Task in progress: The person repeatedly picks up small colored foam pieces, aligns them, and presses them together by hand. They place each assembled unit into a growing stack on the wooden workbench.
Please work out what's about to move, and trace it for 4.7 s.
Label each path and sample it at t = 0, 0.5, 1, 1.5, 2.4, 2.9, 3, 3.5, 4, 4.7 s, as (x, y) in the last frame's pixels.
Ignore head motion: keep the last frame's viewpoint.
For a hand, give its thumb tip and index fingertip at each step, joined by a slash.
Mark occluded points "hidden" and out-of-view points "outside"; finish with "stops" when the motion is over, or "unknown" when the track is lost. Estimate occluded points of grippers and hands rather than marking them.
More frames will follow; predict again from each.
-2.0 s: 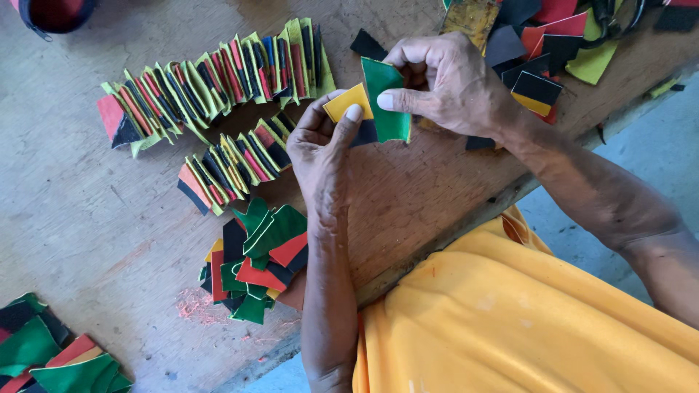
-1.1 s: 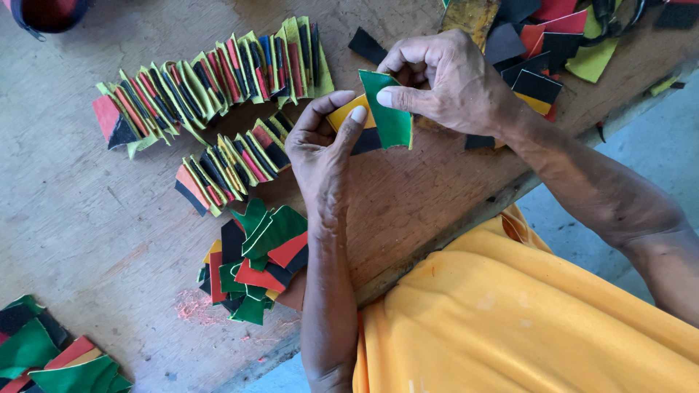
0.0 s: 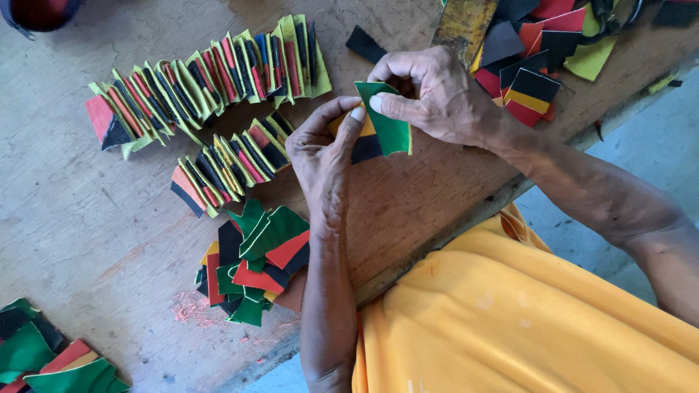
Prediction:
yellow, black and green foam patch: (377, 124) (378, 131) (372, 116) (369, 127) (364, 121) (368, 116) (362, 122) (347, 112) (361, 113) (358, 124)
small black strip: (365, 45) (365, 45) (365, 45) (365, 45) (356, 46) (377, 71) (360, 87) (359, 69) (359, 51) hidden
left hand: (359, 111)/(356, 100) (361, 116)/(357, 106) (362, 139)/(345, 116) (359, 146)/(352, 135) (362, 139)/(333, 116) (360, 157)/(340, 132) (359, 155)/(339, 131) (355, 153)/(334, 129) (355, 160)/(348, 130) (360, 155)/(349, 141)
right hand: (375, 103)/(374, 96) (370, 103)/(374, 93) (389, 130)/(383, 99) (378, 140)/(377, 115) (374, 60)/(380, 45) (381, 82)/(395, 76) (354, 99)/(372, 89) (355, 113)/(369, 111) (366, 76)/(386, 72) (360, 116)/(368, 101)

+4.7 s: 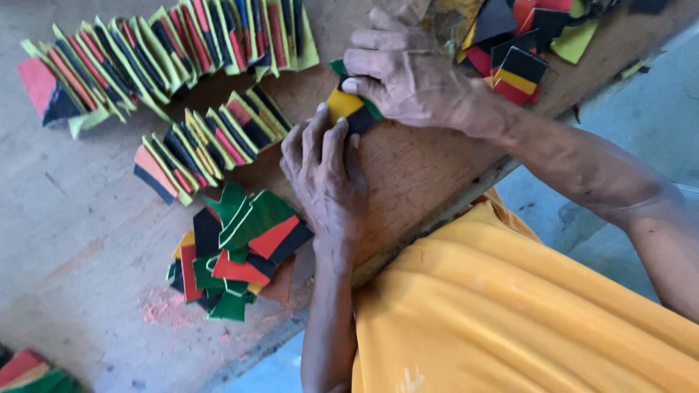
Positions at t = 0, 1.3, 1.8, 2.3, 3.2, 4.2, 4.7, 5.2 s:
yellow, black and green foam patch: (352, 105) (360, 98) (338, 117) (347, 116) (346, 126) (360, 102) (369, 103) (350, 159)
small black strip: hidden (335, 39) hidden hidden hidden hidden (374, 58) (359, 28)
left hand: (353, 139)/(341, 123) (349, 138)/(339, 121) (345, 142)/(342, 137) (345, 141)/(334, 149) (348, 138)/(340, 146) (347, 140)/(345, 120) (359, 137)/(316, 104) (319, 153)/(311, 125)
right hand: (351, 97)/(361, 81) (329, 53)/(353, 52) (343, 127)/(351, 115) (350, 120)/(345, 114) (339, 106)/(352, 100) (376, 129)/(394, 118) (374, 74)/(395, 56) (376, 35)/(381, 27)

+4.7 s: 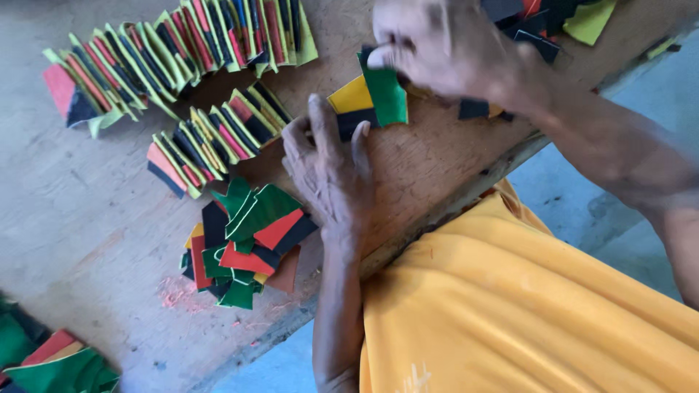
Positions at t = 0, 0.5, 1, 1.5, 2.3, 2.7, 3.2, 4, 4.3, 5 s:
yellow, black and green foam patch: (371, 98) (347, 155) (271, 211) (291, 207) stops
small black strip: (374, 52) (354, 24) (400, 26) stops
red and black foam piece: hidden hidden hidden hidden outside (348, 99) (335, 114) (348, 132) (346, 129) (342, 125)
green foam piece: hidden hidden hidden hidden outside (374, 111) (414, 94) (380, 99) (378, 99) (375, 91)
left hand: (363, 132)/(317, 102) (318, 150)/(309, 123) (257, 194)/(235, 170) (287, 129)/(222, 68) (295, 87)/outside (346, 107)/(311, 48) (326, 132)/(307, 97) (353, 131)/(333, 108) (352, 128)/(335, 107) (368, 133)/(330, 94)
right hand: (376, 68)/(396, 48) (375, 29)/(379, 20) (332, 209)/(287, 211) (314, 36)/outside outside (386, 118)/(390, 98) (408, 119)/(403, 93) (402, 124)/(378, 96) (397, 124)/(377, 95) (393, 123)/(381, 98)

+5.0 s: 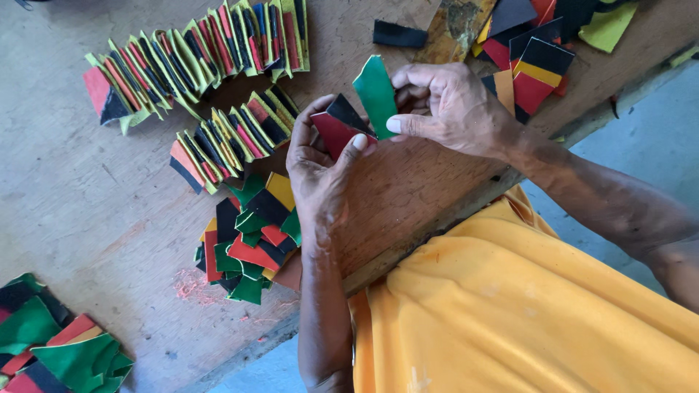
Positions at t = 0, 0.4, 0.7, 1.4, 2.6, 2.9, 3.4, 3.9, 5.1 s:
red and black foam piece: (342, 127) (345, 123) (355, 132) (346, 116) (349, 121) (345, 120) (350, 118) (351, 124) (352, 131)
green foam piece: (376, 95) (381, 78) (377, 92) (402, 57) (379, 91) (378, 89) (379, 93) (384, 100) (387, 110)
left hand: (366, 135)/(331, 96) (378, 138)/(369, 126) (377, 138)/(377, 138) (372, 129)/(357, 105) (378, 138)/(323, 86) (377, 134)/(314, 83) (371, 133)/(336, 94) (377, 137)/(351, 104) (374, 137)/(352, 110)
right hand: (392, 128)/(382, 102) (392, 117)/(389, 85) (394, 126)/(379, 95) (404, 99)/(399, 78) (398, 133)/(385, 96) (387, 130)/(385, 97) (390, 130)/(384, 102) (389, 137)/(381, 109) (387, 139)/(377, 116)

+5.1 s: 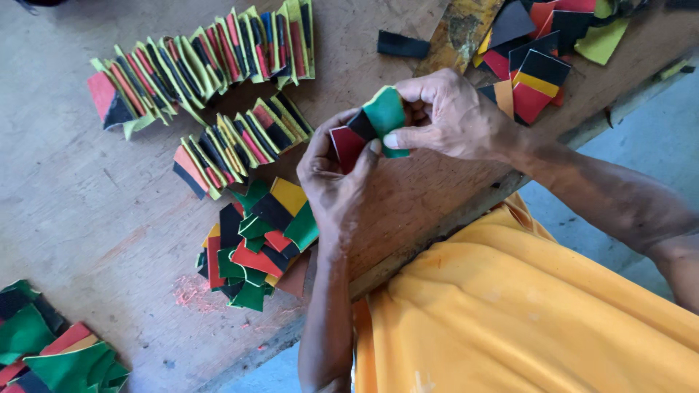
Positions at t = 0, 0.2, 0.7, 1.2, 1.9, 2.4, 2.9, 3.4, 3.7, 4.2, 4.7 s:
red and black foam piece: (353, 139) (352, 138) (346, 133) (357, 145) (351, 147) (357, 155) (356, 155) (356, 156) (360, 163) (371, 169) (362, 138)
green foam piece: (387, 118) (387, 116) (378, 108) (391, 124) (384, 126) (385, 130) (382, 129) (383, 130) (386, 133) (386, 142) (388, 109)
left hand: (374, 145)/(352, 118) (374, 139)/(363, 127) (359, 136)/(349, 117) (374, 144)/(352, 114) (355, 135)/(343, 116) (356, 138)/(350, 124) (350, 137)/(345, 124) (352, 138)/(347, 125) (358, 138)/(352, 126) (360, 139)/(357, 129) (337, 131)/(336, 107)
right hand: (387, 147)/(377, 124) (390, 145)/(379, 122) (381, 128)/(369, 113) (391, 130)/(384, 117) (379, 125)/(374, 112) (375, 129)/(374, 118) (373, 125)/(367, 117) (371, 127)/(369, 120) (372, 129)/(370, 123) (364, 136)/(367, 124) (388, 130)/(374, 114)

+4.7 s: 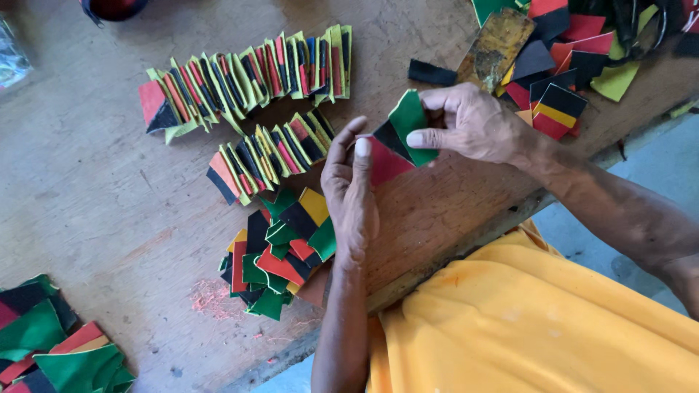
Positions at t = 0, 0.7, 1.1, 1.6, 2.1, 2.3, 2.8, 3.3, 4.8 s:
small black strip: (433, 73) (433, 73) (433, 73) (433, 73) (433, 73) (433, 73) (449, 48) (392, 115) hidden
red and black foam piece: (387, 152) (371, 137) (373, 138) (381, 145) (393, 153) (390, 152) (401, 136) (383, 134) (393, 135)
green foam piece: (413, 126) (401, 113) (405, 111) (414, 122) (419, 138) (424, 137) (430, 120) (421, 84) (420, 104)
left hand: (364, 143)/(364, 122) (380, 147)/(377, 133) (393, 150)/(387, 139) (399, 156)/(393, 143) (396, 159)/(389, 137) (399, 158)/(381, 130) (388, 160)/(371, 121) (391, 162)/(386, 140) (396, 166)/(388, 145)
right hand: (413, 145)/(398, 130) (417, 142)/(403, 129) (413, 147)/(403, 130) (416, 141)/(404, 126) (411, 147)/(414, 131) (436, 121)/(429, 110) (444, 63)/(460, 51) (394, 133)/(406, 127) (403, 151)/(410, 142)

